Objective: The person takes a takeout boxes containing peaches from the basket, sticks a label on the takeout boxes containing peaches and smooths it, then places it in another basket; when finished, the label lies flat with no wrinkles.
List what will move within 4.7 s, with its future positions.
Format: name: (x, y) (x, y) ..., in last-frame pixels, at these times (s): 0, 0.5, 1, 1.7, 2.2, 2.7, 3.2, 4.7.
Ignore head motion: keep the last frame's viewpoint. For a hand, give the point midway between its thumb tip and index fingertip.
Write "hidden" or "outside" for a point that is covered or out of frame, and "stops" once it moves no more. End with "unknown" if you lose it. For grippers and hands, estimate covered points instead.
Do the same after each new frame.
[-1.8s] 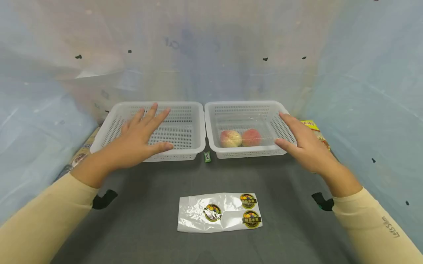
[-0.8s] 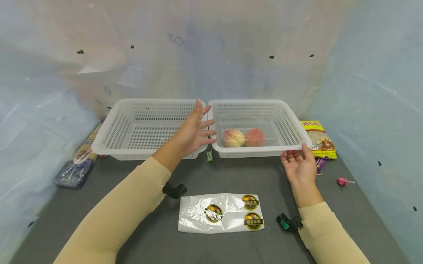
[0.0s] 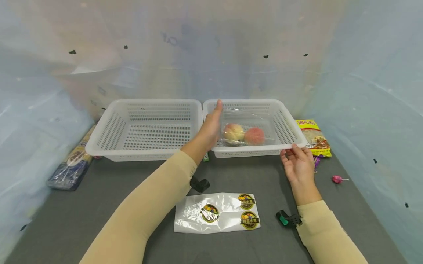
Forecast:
clear plastic takeout box with two peaches: (247, 128) (252, 129) (259, 130) (260, 129) (261, 127) (262, 121) (253, 142) (217, 198)
left hand: (216, 104) (227, 116) (234, 126) (235, 125) (237, 124) (235, 119) (217, 141) (188, 189)

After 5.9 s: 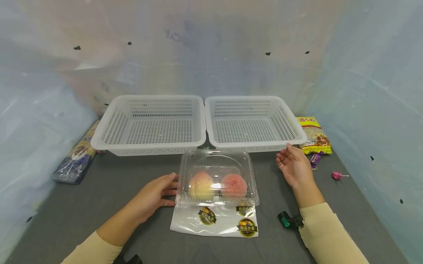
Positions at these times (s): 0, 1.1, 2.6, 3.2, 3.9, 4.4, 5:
white label backing sheet: (215, 219) (218, 221) (204, 171) (212, 150) (218, 163) (231, 205) (245, 240)
round black and gold label sticker: (207, 216) (209, 219) (196, 174) (213, 151) (224, 155) (241, 155) (242, 160)
left hand: (174, 177) (177, 204) (175, 153) (185, 138) (188, 154) (198, 191) (203, 242)
right hand: (286, 144) (224, 184) (241, 147) (221, 155) (232, 154) (250, 153) (246, 157)

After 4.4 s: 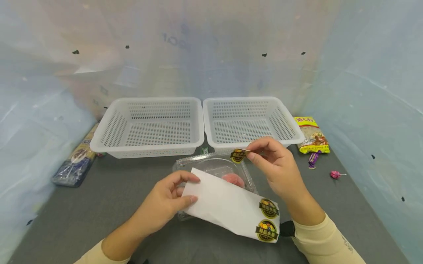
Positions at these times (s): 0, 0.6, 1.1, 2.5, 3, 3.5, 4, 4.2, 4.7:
white label backing sheet: (229, 205) (243, 239) (232, 227) (218, 221) stops
round black and gold label sticker: (238, 155) (239, 161) (226, 164) (210, 174) stops
left hand: (196, 192) (201, 242) (193, 239) (207, 173) (209, 173) (206, 185) (204, 194) (204, 196) (164, 155)
right hand: (246, 154) (243, 157) (229, 162) (211, 171) (212, 173) (211, 182) (216, 182) (218, 183) (245, 162)

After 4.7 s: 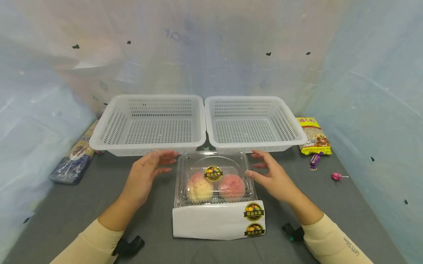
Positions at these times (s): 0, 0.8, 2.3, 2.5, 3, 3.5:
clear plastic takeout box with two peaches: (215, 178) (214, 181) (213, 141) (209, 129) (185, 118) (166, 119)
round black and gold label sticker: (213, 174) (212, 178) (214, 137) (208, 123) (181, 111) (159, 115)
left hand: (165, 154) (118, 142) stops
right hand: (247, 163) (239, 168) (249, 132) (243, 122) (212, 109) (187, 103)

